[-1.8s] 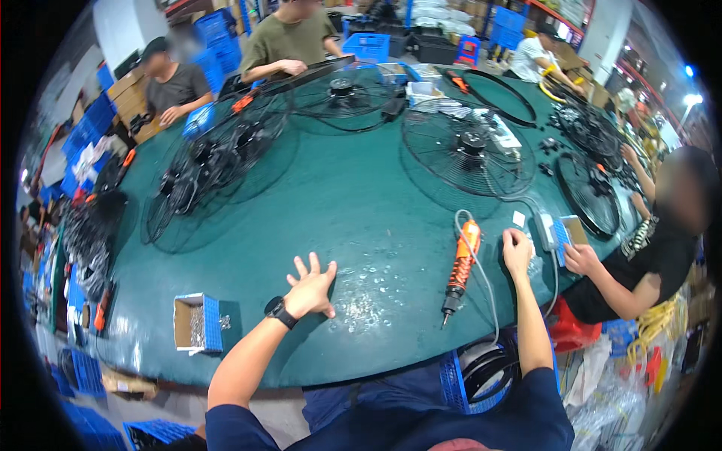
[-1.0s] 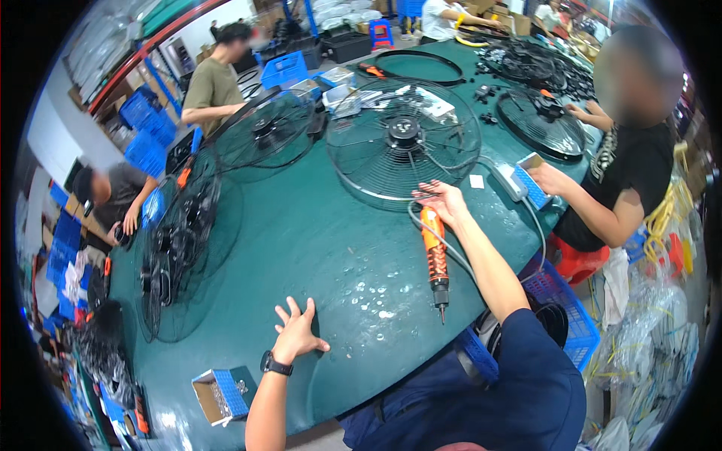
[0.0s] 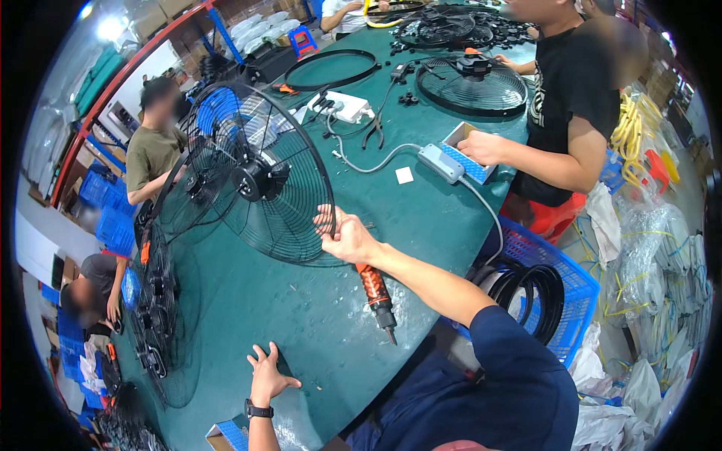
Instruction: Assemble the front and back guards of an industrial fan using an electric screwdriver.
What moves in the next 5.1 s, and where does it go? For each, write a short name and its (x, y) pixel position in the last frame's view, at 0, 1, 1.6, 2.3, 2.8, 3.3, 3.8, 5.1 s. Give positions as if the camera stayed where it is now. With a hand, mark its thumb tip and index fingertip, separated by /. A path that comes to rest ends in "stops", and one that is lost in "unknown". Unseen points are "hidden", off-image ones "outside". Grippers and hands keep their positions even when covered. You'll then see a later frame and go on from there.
black wire fan guard with motor: (255, 180) (301, 174) (302, 136) stops
black wire fan guard with motor and cord: (194, 187) (194, 187) (194, 187) (198, 191) (193, 242) (201, 278) (226, 273) (180, 325)
left hand: (299, 390)/(270, 344) (306, 386)/(275, 343) (307, 379)/(277, 339) (317, 366)/(276, 337) (318, 367)/(276, 337) (260, 350)/(233, 349) (233, 356)/(225, 354) (237, 411)/(215, 383)
right hand: (324, 235)/(321, 211) (352, 191)/(350, 201) (342, 153)/(338, 160) (226, 210)/(216, 194) (228, 260)/(228, 244) (263, 289)/(257, 272) (284, 248)/(285, 219) (193, 402)/(164, 343)

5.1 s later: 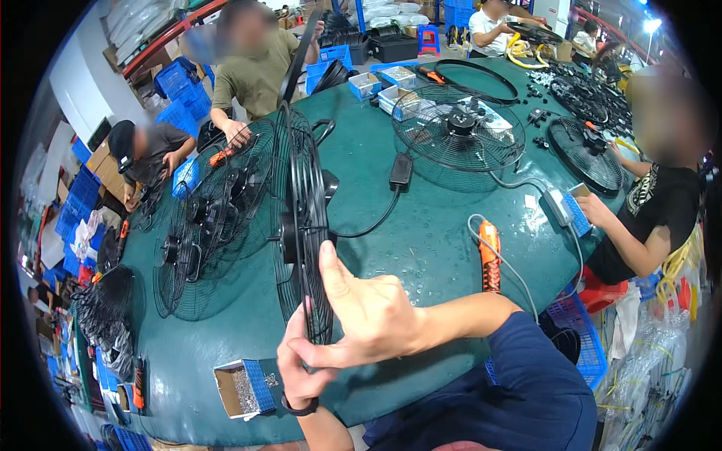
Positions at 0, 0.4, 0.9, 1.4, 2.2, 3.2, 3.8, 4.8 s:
black wire fan guard with motor: (460, 123) (460, 123) (460, 123) (460, 123) (460, 123) (460, 123) (460, 123) (438, 102)
black wire fan guard with motor and cord: (302, 231) (314, 230) (321, 231) (363, 250) (424, 154) (404, 153) stops
orange electric screwdriver: (490, 259) (490, 259) (490, 259) (490, 259) (490, 259) (504, 250) (543, 258) (543, 258)
left hand: (317, 357)/(305, 315) (353, 346)/(344, 325) (363, 342)/(355, 329) (376, 346)/(382, 336) (352, 307)/(335, 288) (357, 314)/(348, 300) (371, 321)/(356, 301) (378, 323)/(352, 302)
right hand: (303, 332)/(333, 239) (390, 193)/(394, 183) (361, 164)/(344, 177) (464, 178)/(426, 203) (479, 143)/(489, 129) (507, 264)/(510, 237) (507, 247)/(513, 230) (467, 135)/(494, 112)

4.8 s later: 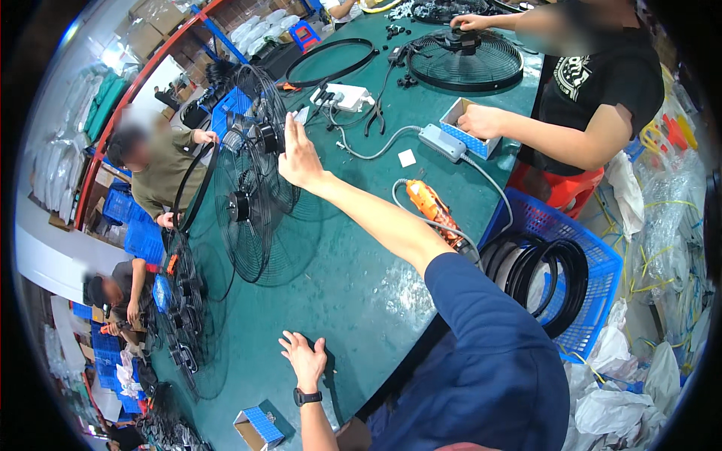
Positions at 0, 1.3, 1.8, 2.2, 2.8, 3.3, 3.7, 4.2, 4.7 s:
black wire fan guard with motor: (263, 135) (297, 145) stops
stack of black wire fan guards with motors: (184, 316) (184, 316) (184, 316) (184, 316) (181, 320) (188, 330) (197, 318) (217, 286) (203, 315)
left hand: (321, 343)/(295, 335) (324, 340)/(297, 333) (324, 340)/(296, 334) (267, 327)/(253, 321) (212, 308)/(202, 308) (220, 311)/(213, 319) (220, 271)/(214, 280) (277, 240)/(266, 241) (255, 335)/(221, 339)
right hand: (288, 153)/(297, 113) (308, 300)/(307, 296) (304, 290)/(306, 287) (299, 268)/(302, 266) (299, 266)/(302, 264) (299, 266)/(304, 265) (298, 265)/(303, 261) (294, 264)/(301, 257) (294, 263)/(298, 257)

